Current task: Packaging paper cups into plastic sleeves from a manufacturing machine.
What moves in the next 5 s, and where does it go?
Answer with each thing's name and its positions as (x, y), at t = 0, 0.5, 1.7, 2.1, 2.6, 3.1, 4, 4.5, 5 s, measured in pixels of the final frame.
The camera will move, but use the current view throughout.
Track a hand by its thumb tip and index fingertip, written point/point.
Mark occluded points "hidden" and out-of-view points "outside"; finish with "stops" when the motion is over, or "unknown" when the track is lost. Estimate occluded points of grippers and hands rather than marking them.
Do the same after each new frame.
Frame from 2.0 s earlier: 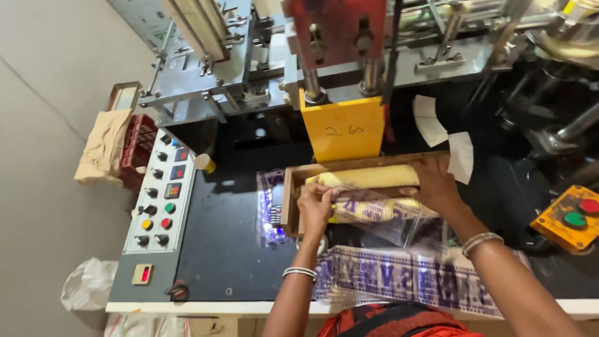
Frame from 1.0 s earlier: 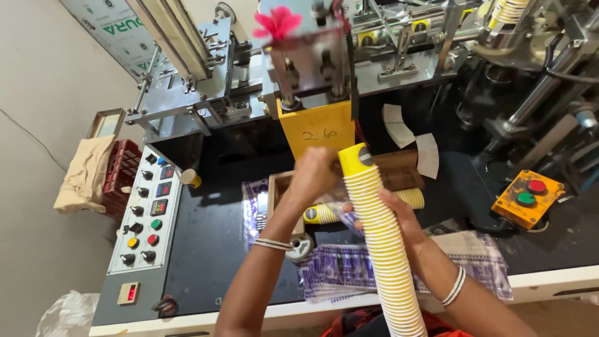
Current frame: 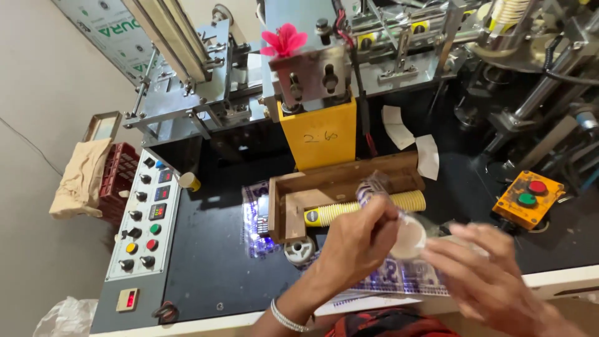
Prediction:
long stack of yellow paper cups: (393, 223) (416, 292) (522, 79) (446, 213) (434, 278) (441, 254) (409, 298) (454, 276) hidden
clear plastic sleeve with purple print: (393, 220) (422, 289) (519, 97) (442, 215) (434, 271) (444, 247) (411, 297) (454, 276) hidden
left hand: (400, 231)/(393, 224) (405, 246)/(406, 226) (466, 219)/(448, 223) (417, 153)/(425, 182) (452, 222)/(459, 228) (438, 232)/(431, 225) (400, 265)/(405, 260) (413, 253)/(413, 249) (326, 236)/(325, 228)
right hand: (441, 267)/(431, 248) (515, 289)/(495, 291) (548, 216)/(552, 208) (513, 194)/(500, 181) (459, 224)/(450, 207) (446, 249)/(456, 228) (437, 286)/(443, 284) (426, 295)/(431, 270) unknown

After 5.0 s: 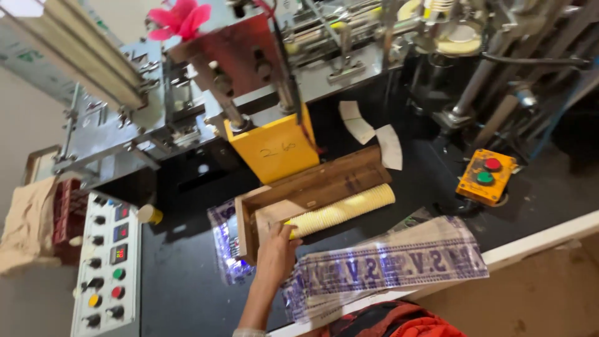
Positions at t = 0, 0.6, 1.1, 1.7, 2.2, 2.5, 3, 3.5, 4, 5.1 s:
long stack of yellow paper cups: (339, 213) (306, 185) (289, 186) (296, 190) (283, 199) stops
stack of yellow paper cups: (440, 7) (440, 7) (440, 7) (439, 39) (439, 67) (421, 199) (345, 235) (334, 235) (335, 241) (342, 239)
short stack of yellow paper cups: hidden hidden hidden hidden hidden hidden hidden hidden (327, 228) (362, 202)
left hand: (303, 242)/(302, 234) (278, 221)/(268, 196) (291, 216)/(278, 195) (283, 232)/(276, 214) (340, 200)/(352, 189) (330, 215)/(343, 207) (325, 241)/(309, 196) (356, 251)/(339, 209) (358, 252)/(343, 214) (364, 257)/(350, 223)

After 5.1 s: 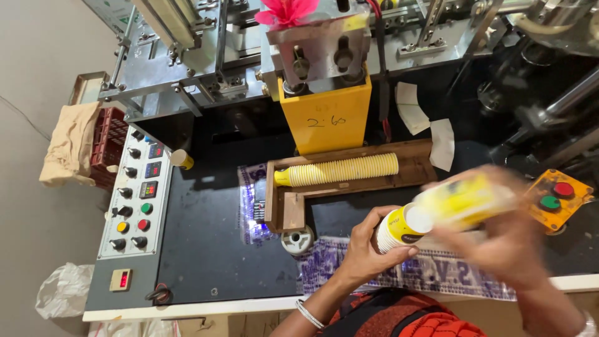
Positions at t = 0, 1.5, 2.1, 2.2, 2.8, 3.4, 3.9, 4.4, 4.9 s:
stack of yellow paper cups: (401, 228) (392, 238) (390, 224) (391, 225) (388, 232) (386, 241) (384, 243) (386, 241) (380, 247)
short stack of yellow paper cups: (463, 200) (424, 213) (365, 210) (353, 212) stops
short stack of yellow paper cups: hidden hidden hidden hidden (474, 189) (416, 220) (407, 227) (441, 206) (415, 217)
left hand: (414, 251)/(402, 213) (409, 253)/(400, 217) (402, 244)/(394, 206) (404, 246)/(396, 205) (403, 251)/(394, 216) (403, 254)/(395, 221) (402, 258)/(391, 226) (398, 260)/(387, 231) (396, 262)/(385, 232)
right hand: (429, 229)/(453, 183) (401, 241)/(438, 192) (404, 229)/(398, 196) (398, 229)/(402, 186) (434, 217)/(451, 180) (407, 234)/(422, 191) (397, 238)/(414, 200) (396, 237)/(414, 201) (394, 239)/(403, 211)

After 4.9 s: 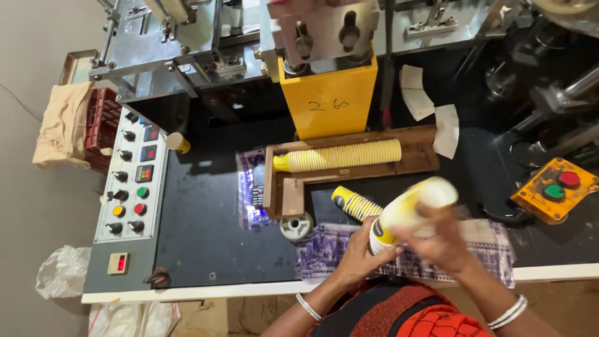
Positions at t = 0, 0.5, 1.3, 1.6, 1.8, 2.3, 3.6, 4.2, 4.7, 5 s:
stack of yellow paper cups: (383, 236) (385, 238) (384, 237) (387, 245) (389, 248) (388, 255) (388, 251) (383, 247) (376, 252) (388, 256)
short stack of yellow paper cups: (420, 206) (415, 200) (449, 178) (435, 187) (417, 198) (403, 192) (370, 189) stops
left hand: (400, 251)/(389, 220) (400, 250)/(388, 224) (396, 252)/(386, 224) (396, 263)/(392, 232) (396, 267)/(392, 235) (396, 277)/(391, 240) (395, 272)/(392, 238) (393, 267)/(391, 234) (384, 242)/(385, 226) (396, 256)/(398, 236)
right hand: (399, 228)/(408, 199) (397, 226)/(426, 183) (428, 209)/(459, 164) (446, 216)/(426, 181) (454, 210)/(412, 186) (424, 221)/(406, 183) (386, 188)/(386, 185) (401, 222)/(404, 206) (395, 276)/(380, 243) (426, 221)/(409, 188)

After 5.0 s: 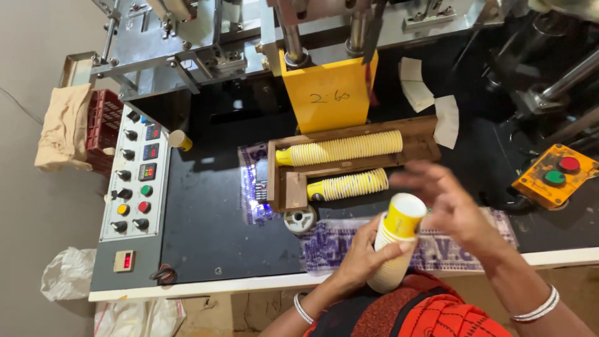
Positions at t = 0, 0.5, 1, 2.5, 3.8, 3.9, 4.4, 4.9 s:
stack of yellow paper cups: (396, 242) (393, 244) (393, 255) (392, 259) (389, 252) (385, 265) (342, 221) (336, 206)
short stack of yellow paper cups: hidden (470, 149) (419, 194) (420, 192) (438, 179) (404, 207) (407, 173) (405, 170)
left hand: (404, 240)/(405, 222) (409, 251)/(411, 228) (408, 254)/(411, 231) (405, 262)/(406, 245) (400, 265)/(397, 243) (400, 260)/(395, 238) (356, 226)/(346, 212) (350, 211)/(334, 196)
right hand: (434, 204)/(417, 174) (436, 202)/(427, 168) (419, 220)/(418, 175) (413, 241)/(433, 179) (402, 241)/(431, 182) (398, 240)/(433, 181) (424, 198)/(404, 163) (403, 201)/(427, 176)

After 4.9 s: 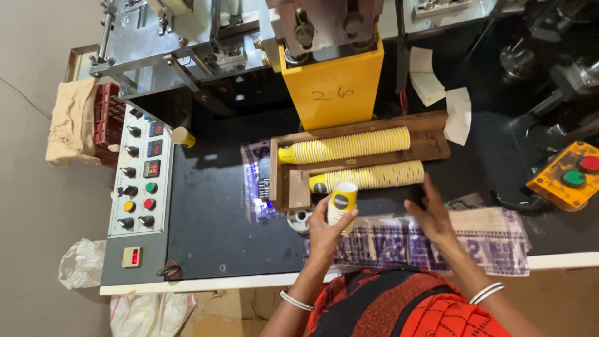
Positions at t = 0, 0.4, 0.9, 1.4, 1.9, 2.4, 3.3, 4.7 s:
stack of yellow paper cups: (342, 207) (378, 213) (387, 217) (393, 214) (411, 211) (424, 212) (432, 203) (403, 202)
left hand: (356, 212)/(340, 195) (394, 231)/(377, 189) (401, 234)/(379, 190) (400, 235)/(386, 190) (404, 239)/(390, 186) (403, 224)/(405, 219) (401, 224)/(406, 217) (394, 223)/(395, 218)
right hand: (412, 201)/(438, 174) (424, 195)/(436, 158) (422, 210)/(434, 164) (427, 205)/(464, 151) (412, 228)/(462, 162) (411, 234)/(471, 173) (426, 223)/(489, 166) (422, 200)/(436, 163)

